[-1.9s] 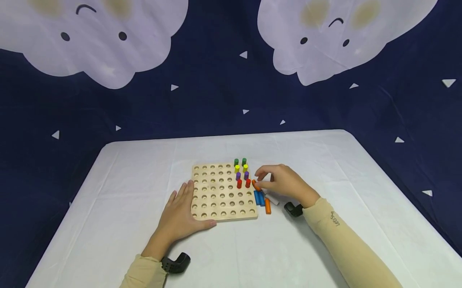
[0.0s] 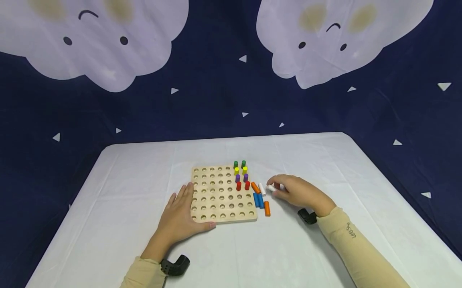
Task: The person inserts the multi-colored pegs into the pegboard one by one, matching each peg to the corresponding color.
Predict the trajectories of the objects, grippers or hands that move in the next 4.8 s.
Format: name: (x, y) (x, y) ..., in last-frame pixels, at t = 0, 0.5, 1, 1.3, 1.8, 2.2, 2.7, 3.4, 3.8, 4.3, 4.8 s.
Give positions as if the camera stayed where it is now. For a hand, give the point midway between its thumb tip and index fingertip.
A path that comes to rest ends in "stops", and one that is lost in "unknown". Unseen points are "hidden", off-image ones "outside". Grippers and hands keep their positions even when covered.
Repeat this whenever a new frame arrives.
white peg: (271, 189) (264, 183) (249, 186) (241, 191) stops
right hand: (271, 191) (264, 185) (249, 188) (240, 193) (239, 195) (240, 195) (262, 179) (264, 189) (264, 191) (263, 191) (258, 187)

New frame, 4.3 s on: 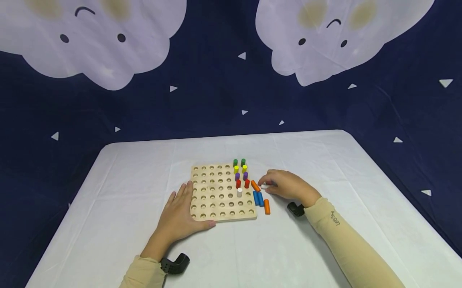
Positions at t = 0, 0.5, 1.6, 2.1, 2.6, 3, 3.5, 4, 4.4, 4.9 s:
white peg: (265, 186) (258, 184) (248, 190) stops
orange peg: (267, 207) (267, 207) (267, 207) (267, 207) (267, 207) (267, 203) (270, 201) (272, 201) (271, 199) (255, 195)
right hand: (263, 189) (258, 186) (248, 193) (248, 194) (254, 194) (265, 208) (269, 205) (270, 204) (269, 202) (254, 199)

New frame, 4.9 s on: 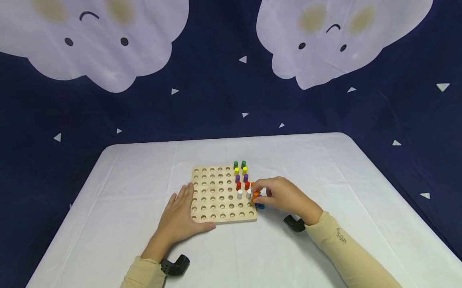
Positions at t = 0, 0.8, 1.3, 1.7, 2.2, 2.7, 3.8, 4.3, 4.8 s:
orange peg: (255, 197) (242, 201) stops
orange peg: (253, 185) hidden hidden hidden (255, 186) (259, 187) (263, 181) (256, 191) (251, 201)
right hand: (254, 201) (241, 206) (240, 207) (250, 183) (255, 186) (258, 188) (261, 184) (255, 195) (251, 205)

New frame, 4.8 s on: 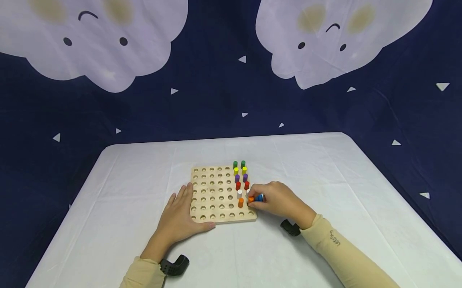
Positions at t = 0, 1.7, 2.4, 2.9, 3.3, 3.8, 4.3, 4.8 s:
blue peg: (260, 198) (263, 198) (268, 197) (266, 195) (265, 187) (247, 202) (243, 210) (242, 210)
right hand: (250, 205) (264, 201) (265, 201) (264, 198) (263, 189) (246, 207) (242, 214) (241, 215)

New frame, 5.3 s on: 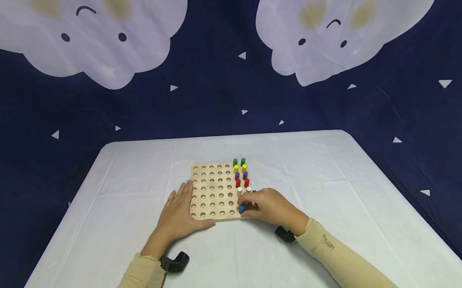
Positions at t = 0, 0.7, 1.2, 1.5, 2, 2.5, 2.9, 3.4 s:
blue peg: (255, 197) (255, 197) (258, 194) (260, 193) (260, 191) (263, 181) (259, 185) (255, 202)
right hand: (241, 213) (258, 200) (260, 197) (260, 195) (261, 193) (261, 183) (257, 188) (254, 206)

